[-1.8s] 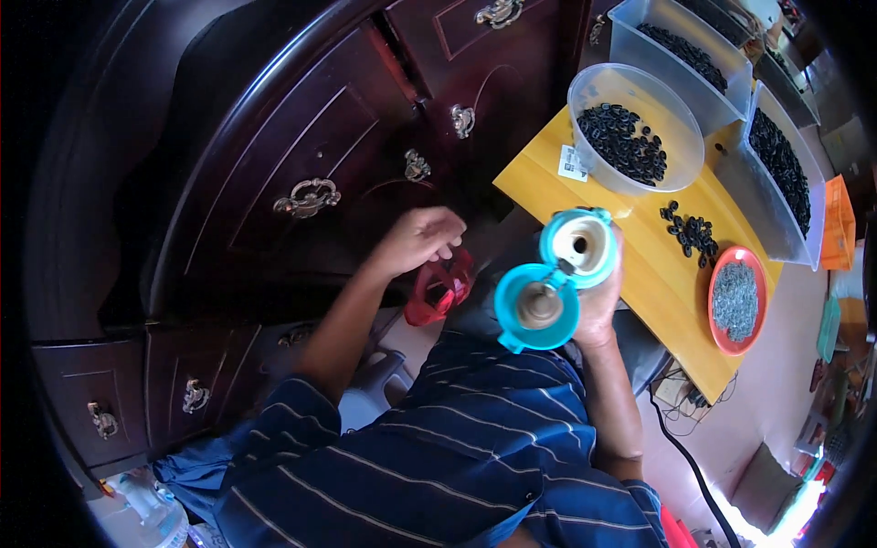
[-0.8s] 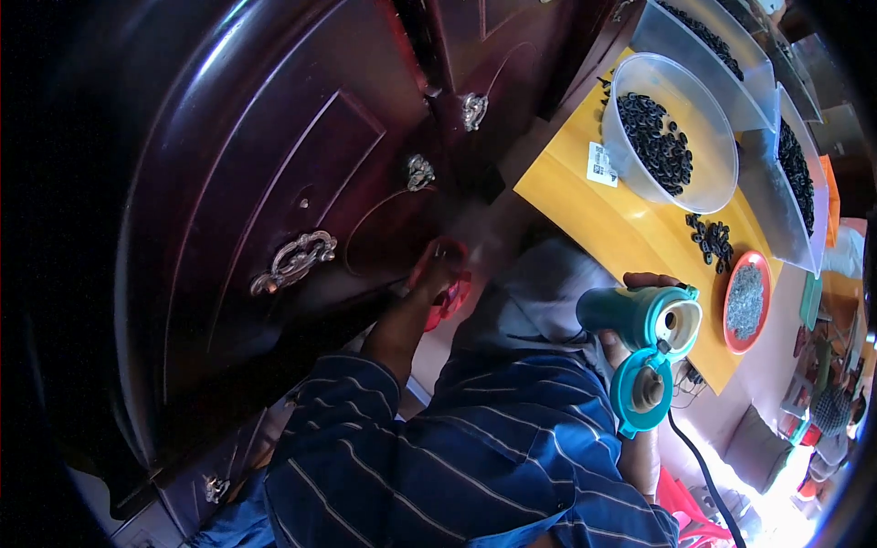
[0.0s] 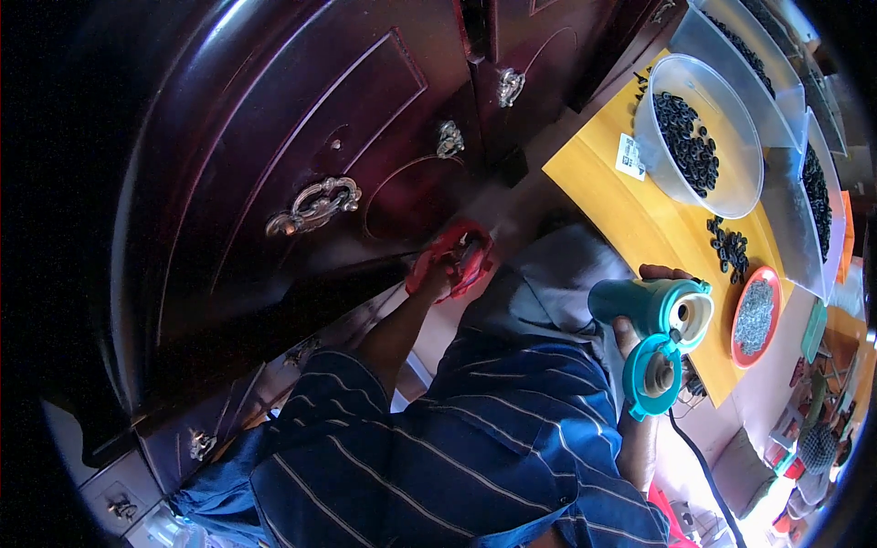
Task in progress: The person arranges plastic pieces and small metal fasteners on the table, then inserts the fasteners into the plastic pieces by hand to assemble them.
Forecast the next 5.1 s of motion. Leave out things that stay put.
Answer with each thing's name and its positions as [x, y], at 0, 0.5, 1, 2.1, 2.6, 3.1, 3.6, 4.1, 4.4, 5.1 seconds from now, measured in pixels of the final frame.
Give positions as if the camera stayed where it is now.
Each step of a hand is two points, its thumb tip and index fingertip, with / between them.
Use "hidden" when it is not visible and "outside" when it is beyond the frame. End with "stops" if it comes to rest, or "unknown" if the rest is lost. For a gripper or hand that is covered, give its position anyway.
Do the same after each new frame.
teal flip-lid thermos: [652, 315] [652, 311] [661, 327] [571, 298] [500, 207] hidden hidden hidden hidden [491, 219]
left hand: [454, 279]/[456, 264] [477, 255]/[478, 232] [516, 262]/[514, 246] [561, 324]/[536, 246] [491, 219]/[471, 177] [513, 213]/[511, 196] [495, 206]/[503, 189] [489, 206]/[494, 181] [477, 209]/[473, 194] [470, 203]/[466, 199]
right hand: [615, 316]/[669, 266] [638, 295]/[649, 265] [609, 314]/[652, 274] [512, 283]/[556, 228] [563, 288]/[573, 260] [572, 285]/[574, 268] [557, 282]/[556, 263] [565, 282]/[566, 261] [568, 279]/[568, 263] [555, 272]/[555, 256]

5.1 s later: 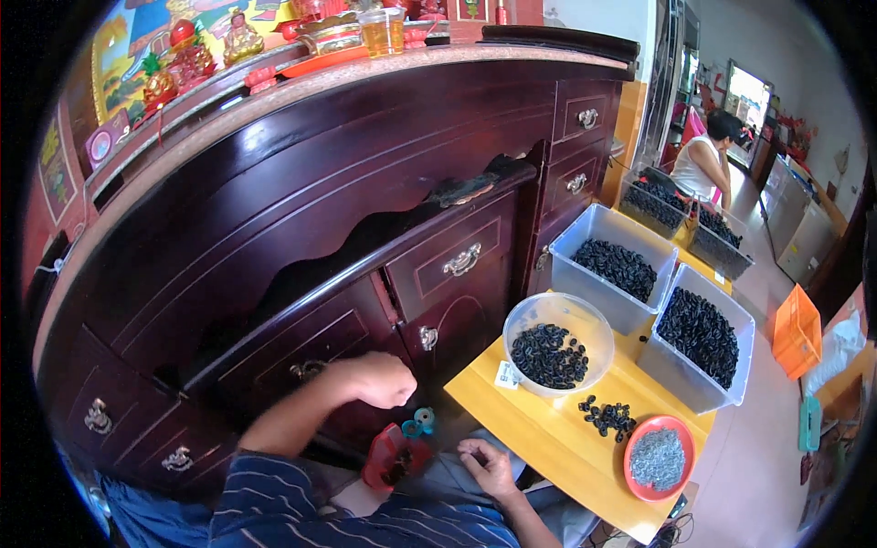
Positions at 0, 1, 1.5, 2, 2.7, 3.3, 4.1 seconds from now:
clear plastic cup of tea: [375, 33] [377, 36] [378, 18] [351, 1] [353, 193] [399, 333] [325, 424]
left hand: [397, 398]/[397, 397] [416, 30]/[358, 35] [422, 14]/[385, 22] outside [481, 259]/[490, 167] [476, 457]/[506, 350] [370, 511]/[479, 495]

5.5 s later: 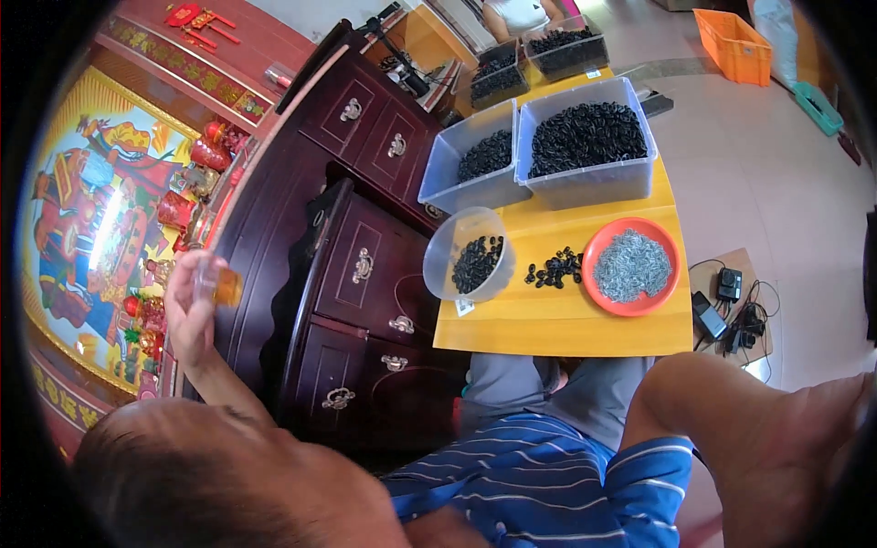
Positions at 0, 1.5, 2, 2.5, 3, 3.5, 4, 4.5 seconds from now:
left hand: [210, 305]/[210, 258] [299, 273]/[284, 252] [555, 288]/[554, 269] [557, 284]/[554, 280] [558, 285]/[559, 275] [565, 285]/[563, 278] [573, 310]/[573, 307] [593, 326]/[596, 318]
right hand: [812, 468]/[810, 455] [669, 284]/[667, 266] [567, 327]/[567, 328] [565, 328]/[566, 327] [569, 334]/[570, 334] [574, 334]/[575, 336] [582, 325]/[577, 325] [607, 337]/[603, 340]

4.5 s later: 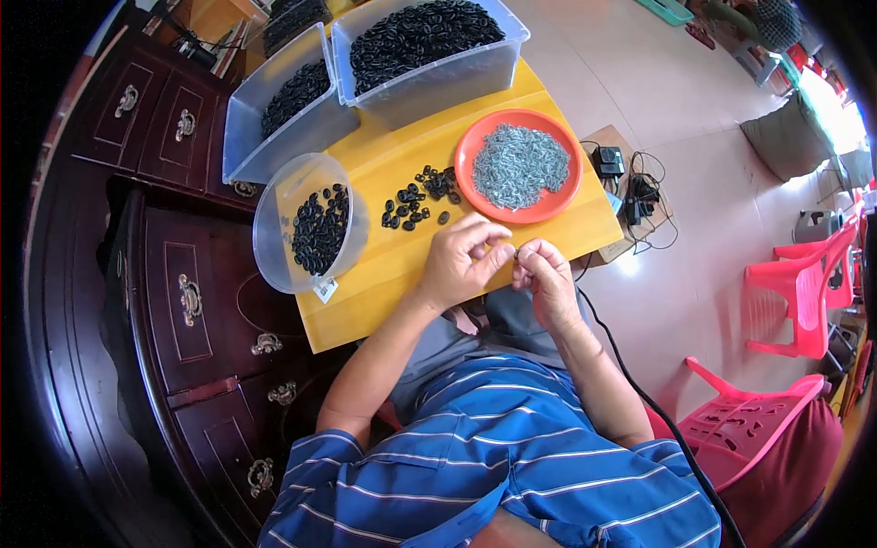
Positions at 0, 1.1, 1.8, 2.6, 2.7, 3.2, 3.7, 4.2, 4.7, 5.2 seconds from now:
small black plastic piece: [518, 256] [517, 255] [522, 236] hidden hidden hidden hidden hidden hidden hidden
left hand: [505, 246]/[504, 236] [493, 220]/[489, 211] [493, 211]/[488, 203] [499, 246]/[496, 248] [494, 251]/[495, 250] [479, 244]/[476, 246] [477, 257]/[475, 255] [468, 274]/[465, 275] [470, 280]/[468, 282] [472, 279]/[467, 284]
right hand: [525, 253]/[520, 258] [524, 254]/[517, 245] [529, 235]/[521, 227] [509, 244]/[501, 254] [505, 248]/[497, 257] [489, 252]/[492, 256] [492, 262]/[496, 263] [481, 280]/[485, 278] [479, 286]/[482, 287] [486, 284]/[490, 284]

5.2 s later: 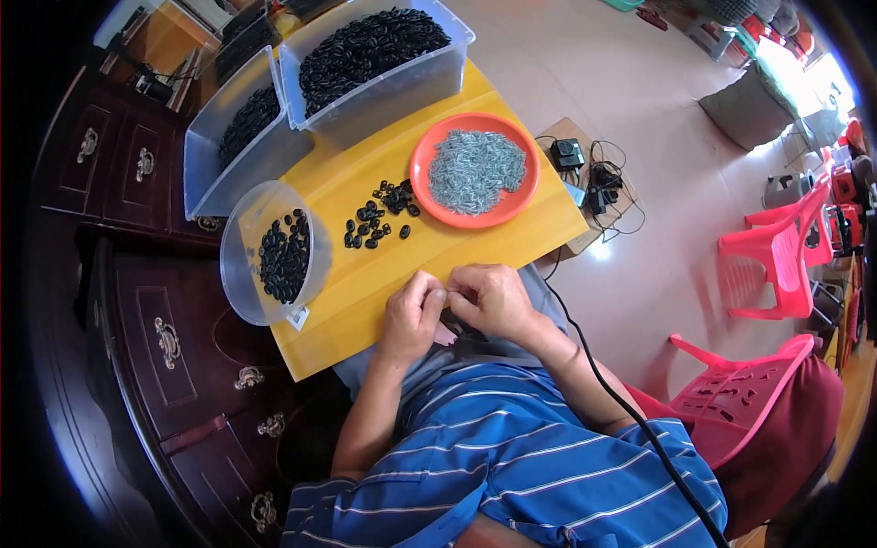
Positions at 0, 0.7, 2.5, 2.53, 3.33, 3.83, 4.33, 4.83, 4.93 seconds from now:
small metal spring: hidden hidden [456, 262] [458, 265] hidden hidden [462, 282] [454, 286] [452, 288]
left hand: [441, 289]/[437, 294] [444, 285]/[445, 291] [448, 261]/[450, 265] [451, 264]/[452, 268] [453, 283]/[455, 292] [443, 290]/[447, 298] [456, 287]/[456, 287] [449, 288]/[449, 291] [447, 289]/[446, 292]
right hand: [456, 292]/[460, 292] [458, 290]/[464, 293] [472, 256]/[471, 258] [469, 264]/[466, 267] [471, 278]/[474, 280] [486, 204]/[493, 201] [476, 269]/[466, 276] [468, 268]/[454, 272] [470, 263]/[458, 265]

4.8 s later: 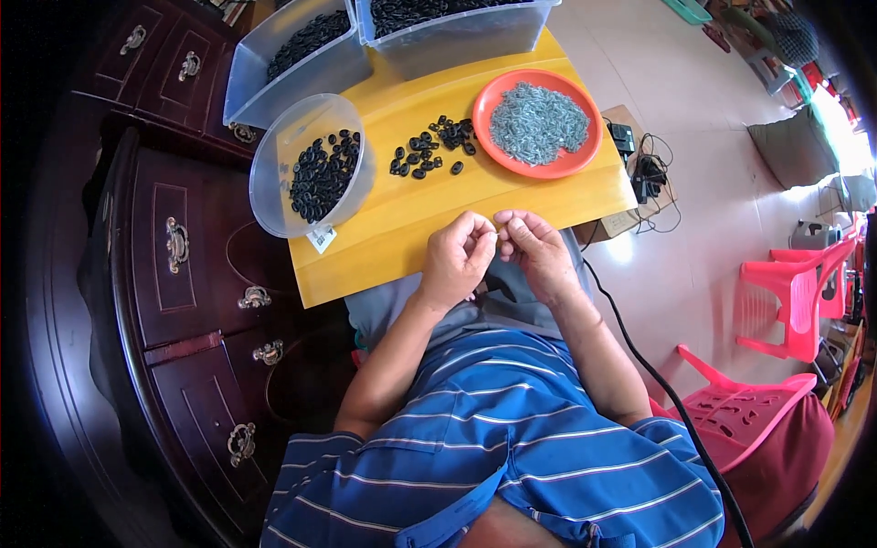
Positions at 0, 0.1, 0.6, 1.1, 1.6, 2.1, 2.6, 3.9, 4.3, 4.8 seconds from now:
small black plastic piece: hidden hidden [503, 212] [492, 215] [490, 216] [490, 215] [487, 217] [493, 207] [512, 192] [517, 186]
small metal spring: [497, 232] [495, 233] [491, 222] [486, 212] [484, 213] [483, 212] hidden [489, 206] hidden hidden
left hand: [492, 233]/[491, 236] [490, 234]/[489, 237] [485, 224]/[484, 227] [478, 213]/[476, 214] [476, 214]/[474, 215] [474, 213]/[473, 214] [478, 216]/[475, 218] [459, 177]/[450, 172] [488, 217]/[484, 212] [523, 251]/[526, 239]
right hand: [515, 217]/[498, 219] [517, 213]/[503, 213] [510, 209]/[496, 209] [496, 217]/[487, 209] [494, 218]/[486, 208] [494, 218]/[486, 210] [490, 221]/[483, 215] [498, 211]/[492, 204] [518, 192]/[512, 185] [524, 191]/[515, 183]

